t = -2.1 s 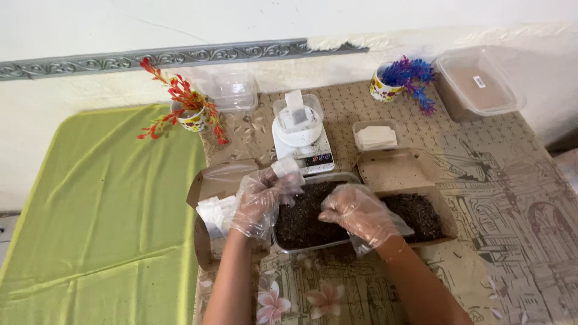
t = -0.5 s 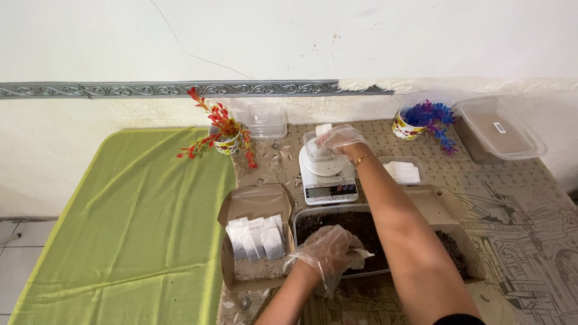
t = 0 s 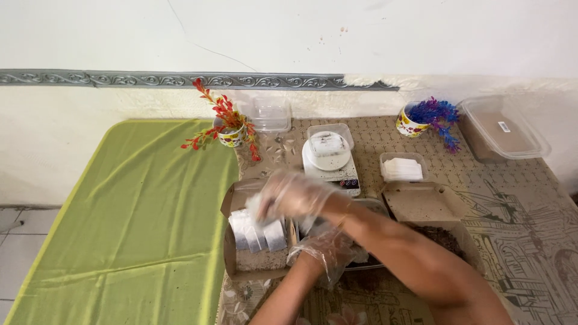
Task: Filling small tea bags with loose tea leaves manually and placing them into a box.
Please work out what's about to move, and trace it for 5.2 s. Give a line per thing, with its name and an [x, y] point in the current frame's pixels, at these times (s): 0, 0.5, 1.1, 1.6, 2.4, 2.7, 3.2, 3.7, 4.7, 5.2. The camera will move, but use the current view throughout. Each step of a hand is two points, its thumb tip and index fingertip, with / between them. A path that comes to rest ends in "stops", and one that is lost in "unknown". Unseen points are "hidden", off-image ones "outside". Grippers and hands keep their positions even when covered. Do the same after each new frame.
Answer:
filled white tea bag: [256, 207] [249, 242] stops
filled white tea bag: [358, 255] [349, 232] [337, 200] [330, 136] stops
left hand: [360, 254]/[354, 233] [349, 239]/[345, 235] [339, 210]/[332, 202] [337, 209]/[335, 201] [335, 211]/[336, 205] [334, 210]/[335, 204] [327, 220]/[320, 225] [329, 233]/[344, 230] [341, 230]/[344, 219] [349, 214]/[352, 204]
right hand: [262, 221]/[256, 218] [271, 223]/[257, 218] [342, 205]/[339, 198] [332, 135]/[337, 130] [337, 151]/[343, 152] [337, 149]/[339, 152] [358, 208]/[358, 221] [369, 221]/[365, 216] [412, 172]/[411, 166] [426, 186]/[415, 154]

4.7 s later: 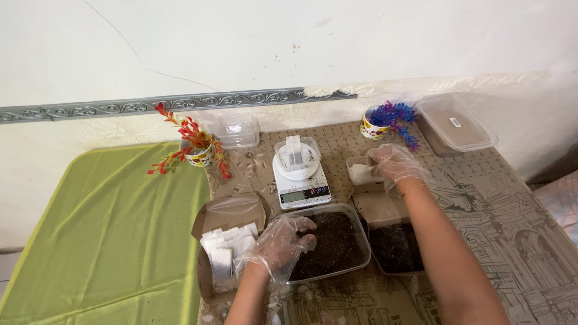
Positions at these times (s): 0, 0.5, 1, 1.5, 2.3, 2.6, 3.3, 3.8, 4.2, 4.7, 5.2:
white paper tea bag: [363, 172] [349, 173] [313, 201] [315, 224] [311, 223] [309, 223] [310, 229] [311, 218] [316, 215] [314, 213] [336, 229]
bunch of empty white tea bags: [364, 172] [351, 173] [317, 198] [346, 183] [379, 165] [368, 168] stops
left hand: [311, 237]/[313, 227] [312, 222]/[315, 211] [306, 215]/[302, 212] [295, 207]/[291, 209] [293, 213]/[289, 210] [285, 212]/[289, 207] [290, 210]/[288, 210] [299, 218]/[301, 212] [309, 222]/[312, 225] [311, 228]/[311, 208] [324, 242]/[313, 189]
right hand: [374, 173]/[373, 168] [377, 187]/[364, 158] [329, 218]/[322, 190] [339, 214]/[333, 200] [381, 167]/[384, 167] [378, 185]/[381, 171] [325, 214]/[322, 205] [336, 232]/[331, 213] [320, 236]/[328, 216] [346, 200]/[342, 169] [344, 230]/[343, 171]

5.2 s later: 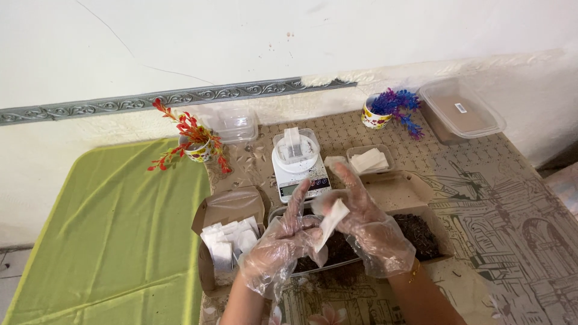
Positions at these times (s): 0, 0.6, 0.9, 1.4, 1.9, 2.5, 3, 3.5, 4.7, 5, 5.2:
white paper tea bag: [331, 222] [323, 213] [317, 221] [307, 216] [306, 212] [310, 215] [310, 218] [310, 219] [316, 222] [314, 226] [315, 228]
left hand: [319, 236]/[308, 182] [319, 225]/[315, 220] [322, 229]/[332, 202] [309, 220]/[323, 198] [309, 218]/[320, 194] [318, 221]/[327, 195] [320, 220]/[325, 197] [318, 226]/[323, 199] [306, 230]/[325, 203] [314, 228]/[325, 212] [321, 233]/[324, 217]
right hand: [338, 224]/[338, 163] [333, 215]/[344, 166] [323, 221]/[344, 184] [344, 227]/[342, 213] [331, 222]/[323, 207] [329, 209]/[318, 208] [322, 214]/[309, 216] [325, 228]/[313, 212] [342, 235]/[345, 213] [328, 235]/[328, 236] [336, 243]/[347, 247]

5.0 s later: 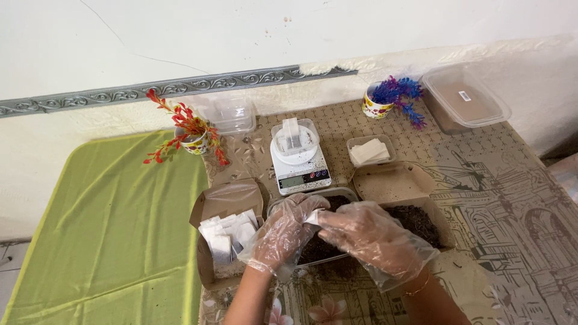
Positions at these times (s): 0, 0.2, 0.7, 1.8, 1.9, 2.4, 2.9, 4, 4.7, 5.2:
white paper tea bag: [312, 218] [314, 219] [311, 215] [306, 214] [300, 210] [276, 196] [276, 196] [281, 198] [302, 208] [316, 218]
left hand: [313, 220]/[324, 203] [320, 225]/[323, 208] [318, 225]/[316, 203] [318, 216]/[313, 209] [322, 217]/[307, 211] [295, 196]/[281, 196] [297, 193]/[281, 195] [295, 194]/[285, 193] [319, 217]/[310, 210] [331, 232]/[326, 222]
right hand: [327, 226]/[327, 228] [336, 234]/[346, 238] [348, 237]/[346, 218] [333, 229]/[328, 217] [329, 224]/[322, 213] [309, 212]/[321, 213] [310, 204]/[316, 204] [298, 244]/[297, 230] [329, 220]/[326, 212] [320, 221]/[315, 211]

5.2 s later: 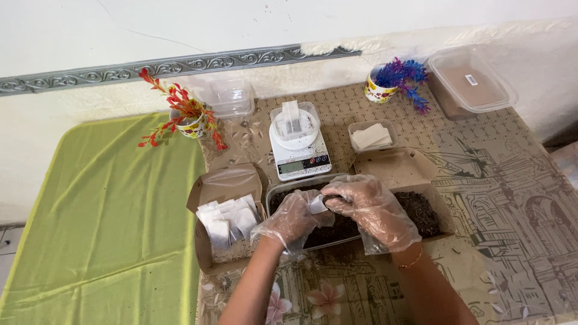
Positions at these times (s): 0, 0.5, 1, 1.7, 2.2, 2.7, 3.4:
white paper tea bag: [317, 205] [295, 184] [281, 178] [283, 177] [298, 188] [318, 204] [278, 177]
left hand: [331, 220]/[326, 209] [316, 197]/[314, 187] [308, 190]/[299, 181] [303, 193]/[298, 184] [313, 198]/[306, 188] [331, 220]/[329, 209] [300, 188]/[298, 178]
right hand: [322, 208]/[317, 198] [333, 197]/[325, 197] [322, 212]/[321, 213] [324, 217]/[325, 216] [329, 217]/[324, 209] [329, 201]/[325, 190] [332, 200]/[330, 197]

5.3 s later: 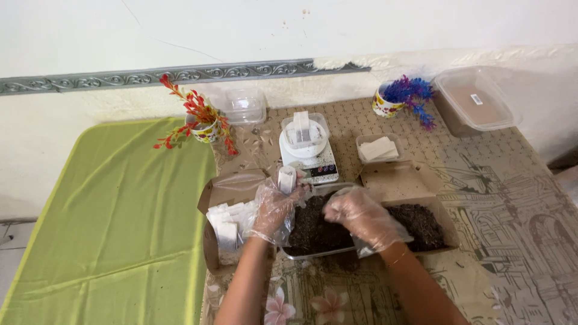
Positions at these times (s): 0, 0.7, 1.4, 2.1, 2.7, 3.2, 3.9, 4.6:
white paper tea bag: [286, 180] [285, 178] [276, 175] [269, 175] [275, 175] stops
left hand: [313, 185]/[302, 169] [303, 185]/[295, 172] [296, 179]/[287, 165] [290, 177]/[282, 166] [299, 178]/[289, 167] [296, 179]/[288, 168] [297, 183]/[291, 171] [303, 179]/[292, 167]
right hand: [326, 207]/[331, 213] [411, 199]/[416, 200] [295, 203]/[293, 203] [328, 191]/[320, 185] [313, 203]/[310, 199] [318, 208]/[312, 205] [414, 215]/[412, 212] [312, 204]/[321, 210]

